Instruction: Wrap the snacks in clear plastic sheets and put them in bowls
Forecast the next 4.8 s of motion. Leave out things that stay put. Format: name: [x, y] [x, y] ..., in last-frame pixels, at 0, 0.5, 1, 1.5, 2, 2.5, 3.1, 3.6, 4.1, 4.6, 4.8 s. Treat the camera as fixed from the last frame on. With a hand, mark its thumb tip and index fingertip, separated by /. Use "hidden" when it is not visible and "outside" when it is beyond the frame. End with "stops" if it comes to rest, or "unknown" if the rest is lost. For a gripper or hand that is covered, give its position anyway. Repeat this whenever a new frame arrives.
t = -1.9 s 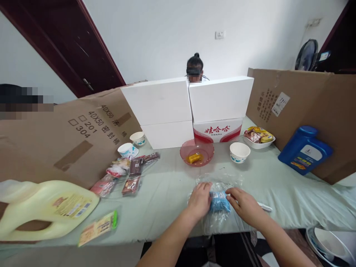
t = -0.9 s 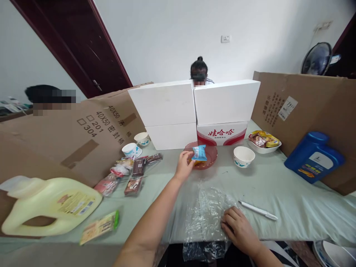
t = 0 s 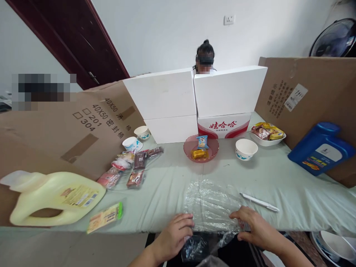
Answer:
clear plastic sheet: [211, 211] [209, 206] [210, 207] [208, 206] [211, 207] [210, 207] [211, 207] [211, 201] stops
left hand: [186, 235]/[194, 237] [182, 203]/[182, 199] [182, 203]/[178, 195] [176, 203]/[181, 197] [181, 203]/[186, 198] [211, 212]/[209, 193] [194, 236]/[196, 219] [182, 204]/[184, 206] [187, 192]/[186, 194] [208, 206]/[210, 194] [208, 213]/[204, 192]
right hand: [241, 233]/[230, 219] [236, 203]/[236, 192] [241, 204]/[241, 194] [239, 204]/[236, 197] [241, 206]/[238, 200] [215, 211]/[213, 194] [235, 238]/[223, 219] [240, 205]/[238, 206] [236, 195]/[238, 198] [216, 213]/[213, 197] [217, 218]/[218, 194]

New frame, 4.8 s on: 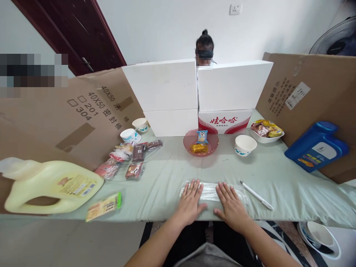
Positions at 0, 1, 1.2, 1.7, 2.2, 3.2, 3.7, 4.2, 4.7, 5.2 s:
clear plastic sheet: [210, 191] [210, 199] [207, 199] [205, 199] [207, 202] [210, 196] [210, 194] [206, 190] [207, 190] [205, 193]
left hand: [206, 204]/[203, 185] [210, 220]/[220, 216] [206, 222]/[216, 217] [192, 202]/[197, 200] [202, 196]/[206, 190] [208, 196]/[212, 190] [210, 202]/[215, 189] [202, 196]/[207, 183] [205, 195]/[207, 194] [203, 195]/[205, 182]
right hand: [214, 209]/[216, 187] [225, 207]/[220, 211] [208, 188]/[204, 190] [203, 186]/[203, 187] [203, 185]/[202, 179] [222, 220]/[211, 212] [215, 209]/[210, 211] [209, 182]/[207, 183] [210, 181]/[211, 182] [204, 199]/[201, 182]

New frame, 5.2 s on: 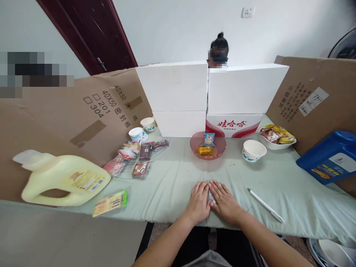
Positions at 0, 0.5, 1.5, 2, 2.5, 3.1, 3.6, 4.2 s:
white utility knife: [266, 205] [266, 205] [266, 205] [266, 205] [254, 200] [247, 196] [248, 195] [265, 197]
reddish-brown snack packet: [140, 169] [140, 169] [140, 169] [140, 169] [155, 171] [219, 195] [219, 194] [212, 194]
clear plastic sheet: [140, 169] [140, 169] [140, 169] [140, 169] [155, 171] [220, 195] [219, 194] [202, 192]
left hand: [208, 199]/[211, 186] [204, 193]/[206, 187] [206, 194]/[209, 194] [197, 189]/[200, 183] [154, 167]/[152, 163] [214, 207]/[217, 202] [218, 208]/[214, 194] [196, 184]/[194, 187]
right hand: [209, 204]/[207, 186] [208, 210]/[207, 188] [245, 147]/[246, 144] [253, 145]/[255, 153] [257, 206]/[253, 201] [249, 201]/[245, 196] [253, 197]/[247, 193] [225, 196]/[220, 193]

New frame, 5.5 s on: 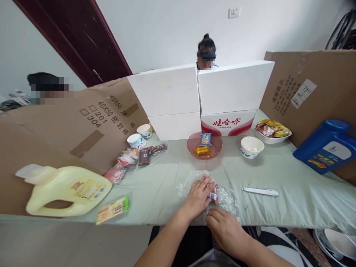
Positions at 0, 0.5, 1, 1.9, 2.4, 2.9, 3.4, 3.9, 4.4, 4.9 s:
reddish-brown snack packet: [212, 192] [206, 180] [211, 145] stops
clear plastic sheet: [218, 197] [209, 201] [209, 199] [207, 197] [208, 193] [208, 193] [210, 192] [208, 191] [203, 194] [208, 191]
left hand: [207, 196]/[215, 183] [206, 180]/[201, 162] [218, 167]/[220, 166] [178, 223]/[186, 219] [183, 187]/[185, 188] [185, 184]/[186, 184] [189, 182]/[189, 178] [207, 196]/[203, 181] [178, 198]/[179, 189] [178, 207]/[183, 207]
right hand: [212, 224]/[208, 227] [216, 202]/[218, 183] [217, 201]/[218, 183] [237, 231]/[227, 223] [235, 188]/[233, 184] [232, 183]/[233, 179] [227, 182]/[228, 175] [210, 196]/[211, 180] [224, 198]/[223, 185] [239, 206]/[236, 206]

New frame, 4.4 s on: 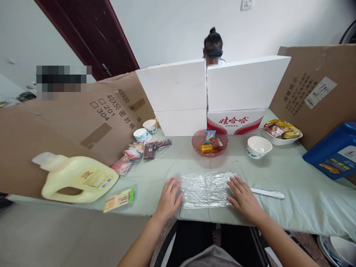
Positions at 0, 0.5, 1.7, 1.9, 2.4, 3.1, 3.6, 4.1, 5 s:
clear plastic sheet: [206, 191] [211, 188] [208, 186] [208, 187] [210, 196] [210, 198] [205, 197] [208, 201] [212, 205]
left hand: [181, 193]/[182, 184] [180, 202]/[186, 202] [199, 187]/[202, 179] [208, 196]/[206, 180] [192, 189]/[194, 178] [210, 214]/[218, 210] [207, 213]/[214, 214] [202, 195]/[203, 196] [208, 204]/[212, 194]
right hand: [227, 197]/[226, 183] [242, 205]/[238, 204] [215, 191]/[212, 181] [209, 202]/[210, 183] [235, 224]/[229, 208] [215, 197]/[213, 202] [202, 184]/[202, 185] [206, 181]/[206, 182] [218, 225]/[212, 222]

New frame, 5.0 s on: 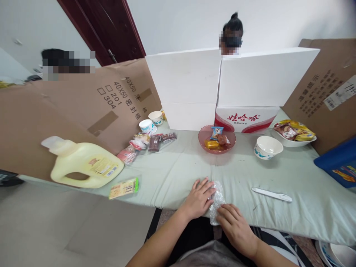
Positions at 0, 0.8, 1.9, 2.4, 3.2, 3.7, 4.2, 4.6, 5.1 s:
white utility knife: [273, 194] [273, 194] [273, 194] [273, 194] [273, 194] [258, 194] [253, 194] [249, 193] [282, 204]
clear plastic sheet: [216, 202] [210, 192] [208, 185] [267, 141] hidden hidden hidden hidden hidden
dark brown snack in plastic wrap: [154, 143] [154, 143] [154, 143] [154, 143] [153, 143] [182, 148] [223, 193] [225, 193] [222, 192]
left hand: [212, 200]/[217, 191] [206, 193]/[211, 185] [200, 190]/[203, 184] [203, 192]/[207, 189] [164, 152]/[161, 149] [181, 155]/[179, 149] [216, 201]/[216, 194] [214, 198]/[217, 193] [195, 190]/[195, 188]
right hand: [222, 222]/[215, 218] [214, 186]/[213, 188] [208, 199]/[205, 186] [264, 143]/[262, 141] [260, 156]/[261, 153] [262, 200]/[258, 192] [242, 197]/[232, 189] [257, 198]/[247, 192] [236, 206]/[230, 196]

